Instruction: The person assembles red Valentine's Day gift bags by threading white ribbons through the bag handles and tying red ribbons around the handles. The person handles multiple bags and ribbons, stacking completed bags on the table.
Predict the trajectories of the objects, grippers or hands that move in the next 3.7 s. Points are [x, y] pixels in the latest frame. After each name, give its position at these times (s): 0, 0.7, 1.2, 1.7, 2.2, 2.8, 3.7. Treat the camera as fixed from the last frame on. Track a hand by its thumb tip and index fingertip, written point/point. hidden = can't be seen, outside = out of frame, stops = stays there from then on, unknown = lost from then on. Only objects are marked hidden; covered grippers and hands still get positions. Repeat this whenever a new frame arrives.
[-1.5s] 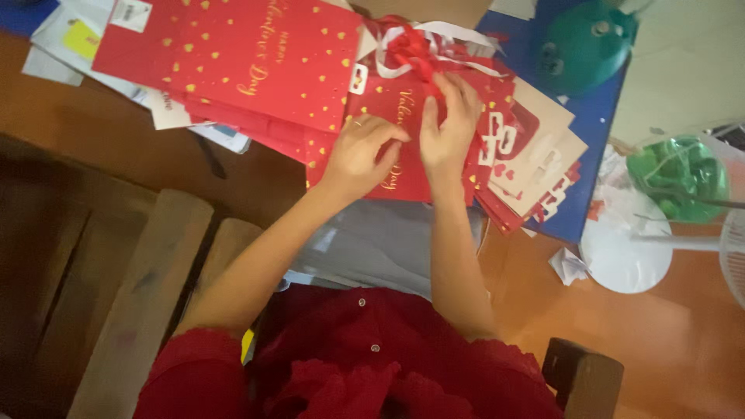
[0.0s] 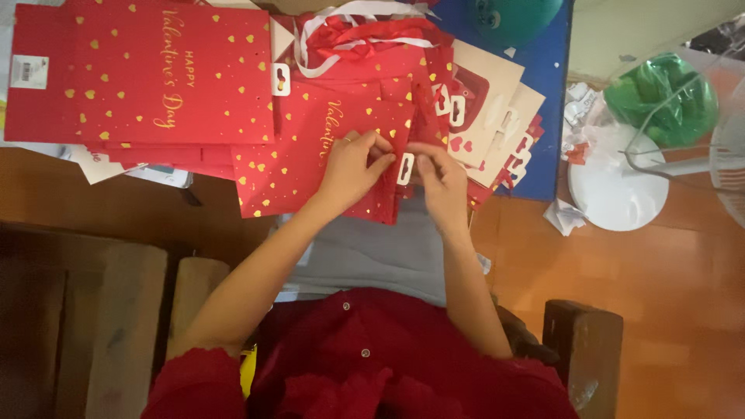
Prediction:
red Valentine's Day gift bag with gold hearts: [324, 157] [320, 160] [319, 158] [319, 159] [320, 153] [319, 158] [335, 213]
red ribbon: hidden hidden hidden [366, 157] [376, 166] [373, 171] [366, 208]
left hand: [394, 155]/[386, 150] [372, 150]/[364, 146] [382, 151]/[378, 145] [363, 142]/[364, 137] [374, 142]/[372, 142] [364, 136]/[364, 134] [366, 200]/[369, 200]
right hand: [420, 158]/[412, 144] [388, 156]/[391, 157] [395, 144]/[393, 143] [400, 148]/[393, 145] [401, 143]/[396, 142] [398, 153]/[393, 146] [398, 200]/[395, 198]

